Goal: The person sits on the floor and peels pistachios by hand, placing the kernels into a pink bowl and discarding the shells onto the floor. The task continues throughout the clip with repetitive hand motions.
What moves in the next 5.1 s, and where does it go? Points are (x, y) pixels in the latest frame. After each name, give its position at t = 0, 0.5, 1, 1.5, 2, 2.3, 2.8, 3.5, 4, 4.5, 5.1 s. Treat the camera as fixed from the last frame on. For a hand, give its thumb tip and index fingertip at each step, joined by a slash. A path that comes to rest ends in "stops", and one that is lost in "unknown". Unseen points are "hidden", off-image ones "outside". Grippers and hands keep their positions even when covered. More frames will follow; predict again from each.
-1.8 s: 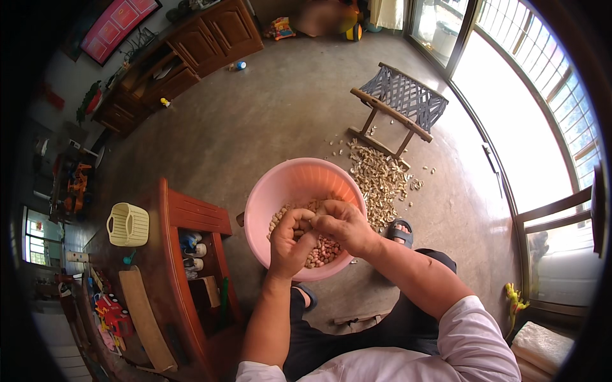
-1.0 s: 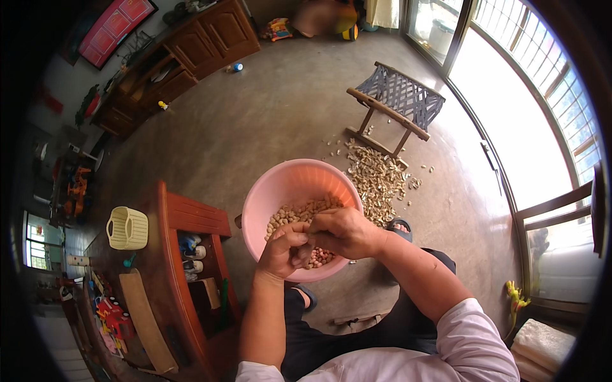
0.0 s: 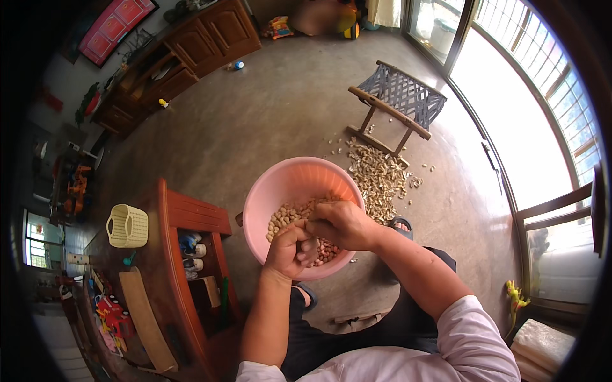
left hand: (306, 233)/(311, 230) (306, 217)/(312, 223) (311, 221)/(315, 230) (304, 214)/(314, 217) (297, 209)/(315, 204) (304, 212)/(320, 205) (306, 216)/(314, 219) (308, 218)/(314, 219) (307, 218)/(311, 219) (312, 221)/(313, 223) (311, 223)/(315, 228)
right hand: (314, 230)/(318, 225) (312, 219)/(320, 216) (318, 218)/(323, 215) (361, 177)/(359, 168) (317, 239)/(312, 231) (316, 233)/(313, 219) (321, 227)/(327, 219) (317, 222)/(324, 223) (314, 218)/(317, 223) (319, 221)/(321, 217) (318, 228)/(320, 225)

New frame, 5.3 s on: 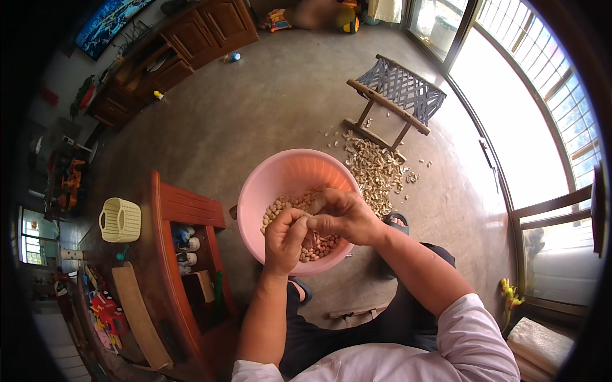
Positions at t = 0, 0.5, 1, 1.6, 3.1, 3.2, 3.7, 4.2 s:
right hand: (313, 220)/(316, 219) (314, 219)/(317, 219) (311, 209)/(316, 211) (308, 219)/(318, 222) (313, 210)/(315, 229) (312, 210)/(314, 228) (322, 229)/(324, 223) (316, 225)/(319, 224)

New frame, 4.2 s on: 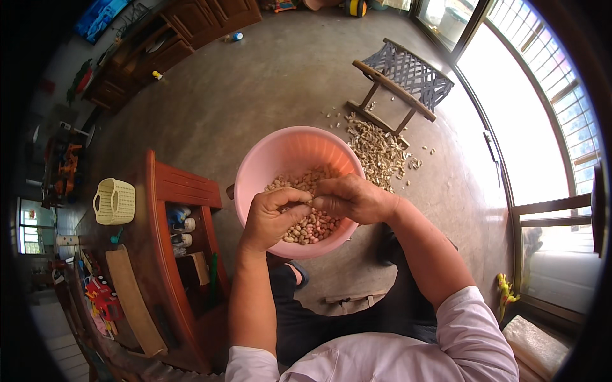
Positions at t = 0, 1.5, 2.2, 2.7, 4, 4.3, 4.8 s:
peanut in shell: (312, 202) (305, 195) (307, 197) (308, 196) (324, 210) (321, 205) (316, 197)
left hand: (307, 210)/(310, 201) (299, 198)/(300, 192) (301, 203)/(302, 199) (304, 202)/(305, 190) (314, 213)/(319, 209) (315, 216)/(320, 212) (310, 202)/(313, 194)
right hand: (317, 206)/(320, 204) (312, 195)/(310, 208) (314, 195)/(314, 210) (314, 199)/(314, 211) (327, 219)/(330, 218) (334, 214)/(336, 211) (327, 206)/(327, 203)

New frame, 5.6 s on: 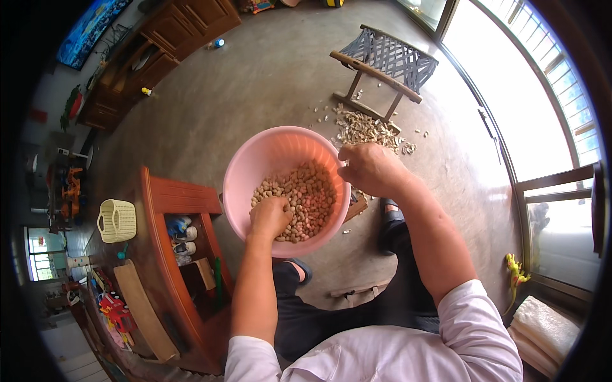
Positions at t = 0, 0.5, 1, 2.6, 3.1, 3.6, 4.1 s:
peanut in shell: hidden (300, 200) (295, 200) (300, 191) (297, 191) (287, 189) (287, 190)
left hand: (289, 212)/(285, 209) (300, 208)/(300, 201) (292, 204)/(294, 201) (294, 191)/(298, 190) (292, 193)/(293, 190) (280, 193)/(284, 185) (278, 196)/(283, 185)
right hand: (344, 170)/(350, 164) (309, 206)/(309, 201) (303, 210)/(308, 203) (302, 195)/(305, 195) (302, 191)/(301, 195) (293, 189)/(291, 196) (295, 193)/(293, 186)

